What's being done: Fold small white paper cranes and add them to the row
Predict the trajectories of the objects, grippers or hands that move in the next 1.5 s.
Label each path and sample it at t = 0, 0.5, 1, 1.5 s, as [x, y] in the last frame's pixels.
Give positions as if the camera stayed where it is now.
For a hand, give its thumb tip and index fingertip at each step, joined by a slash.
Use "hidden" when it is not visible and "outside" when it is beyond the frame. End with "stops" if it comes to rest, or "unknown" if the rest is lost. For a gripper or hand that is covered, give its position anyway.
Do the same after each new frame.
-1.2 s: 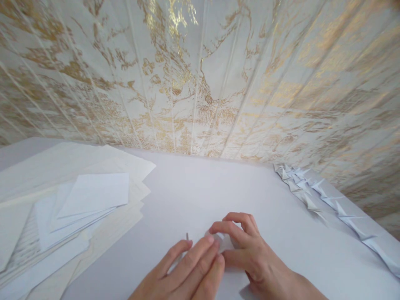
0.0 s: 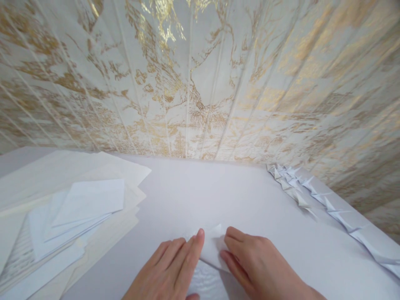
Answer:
small white folding paper: [211, 249] [212, 250] [218, 255] [220, 258]
right hand: [228, 253]/[228, 265] [236, 244]/[223, 233] [234, 242]/[226, 247] [232, 244]/[227, 250]

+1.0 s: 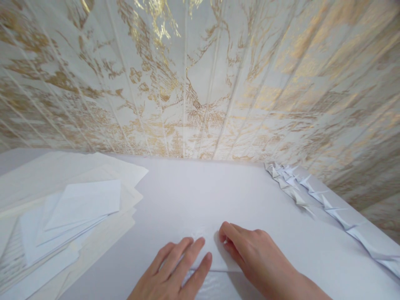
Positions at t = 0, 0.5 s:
left hand: [197, 280]/[209, 258] [203, 292]/[214, 269]

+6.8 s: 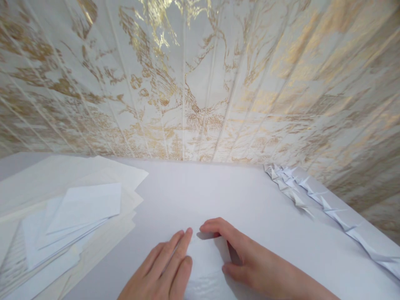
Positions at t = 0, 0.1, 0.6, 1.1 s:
small white folding paper: [205, 262] [206, 262] [194, 269] [191, 276]
left hand: [190, 282]/[186, 264] [192, 277]/[195, 253] [185, 267]/[189, 277] [191, 267]/[194, 256]
right hand: [236, 271]/[204, 233] [231, 269]/[203, 227] [204, 279]/[187, 255] [201, 288]/outside

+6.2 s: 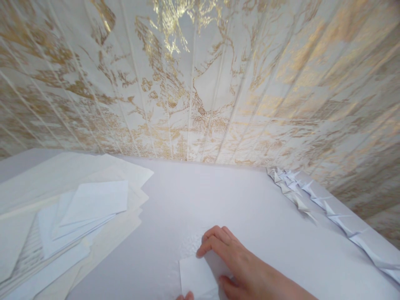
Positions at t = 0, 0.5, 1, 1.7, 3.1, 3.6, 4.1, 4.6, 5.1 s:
small white folding paper: [199, 275] [204, 272] [206, 258] [181, 244] [174, 238] [174, 238] [176, 237] [187, 222] [191, 218]
right hand: [236, 285]/[199, 265] [249, 285]/[201, 257] [214, 251]/[207, 232] [190, 248]/[182, 230] unknown

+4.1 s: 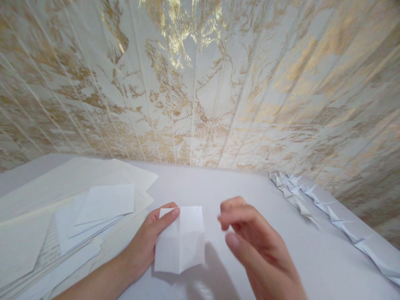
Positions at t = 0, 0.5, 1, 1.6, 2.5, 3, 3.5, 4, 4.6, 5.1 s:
small white folding paper: [180, 238] [191, 224] [194, 221] [196, 222] [185, 210] [196, 215] [192, 222] [193, 225] [193, 230] [193, 240]
left hand: [183, 210]/[177, 223] [185, 214]/[177, 193] [192, 226]/[192, 226] [196, 234]/[190, 230] [183, 219]/[177, 229] [187, 225]/[187, 234] [183, 211]/[178, 207] [191, 224]/[187, 205] [194, 226]/[191, 209] [191, 223]/[188, 206]
right hand: [229, 240]/[218, 226] [198, 233]/[194, 221] [204, 224]/[200, 224] [201, 229]/[200, 236] [214, 212]/[215, 218] [208, 221]/[205, 225] [208, 226]/[203, 231] [206, 231]/[198, 234] [209, 230]/[201, 235] [205, 237]/[200, 229]

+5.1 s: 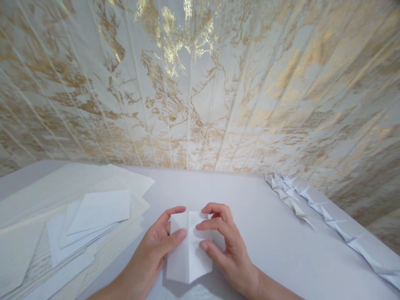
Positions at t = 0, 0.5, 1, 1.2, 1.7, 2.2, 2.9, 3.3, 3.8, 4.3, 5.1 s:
small white folding paper: [189, 245] [187, 245] [183, 257] [180, 254] [178, 243] [182, 240] [187, 242] [190, 238] [190, 239] [191, 242] [191, 236]
left hand: [187, 227]/[184, 210] [191, 226]/[192, 217] [187, 229]/[191, 217] [185, 226]/[188, 215] [182, 216]/[178, 203] [185, 222]/[182, 208] [186, 237]/[193, 230] [186, 240]/[188, 244] [186, 232]/[185, 235] [188, 237]/[191, 233] [186, 236]/[187, 236]
right hand: [201, 241]/[196, 233] [198, 239]/[192, 241] [195, 250]/[192, 248] [190, 261]/[189, 235] [190, 255]/[189, 227] [197, 232]/[193, 235] [192, 247]/[194, 255] [196, 241]/[198, 250] [199, 235]/[201, 237] [200, 238]/[198, 242] [197, 234]/[200, 243]

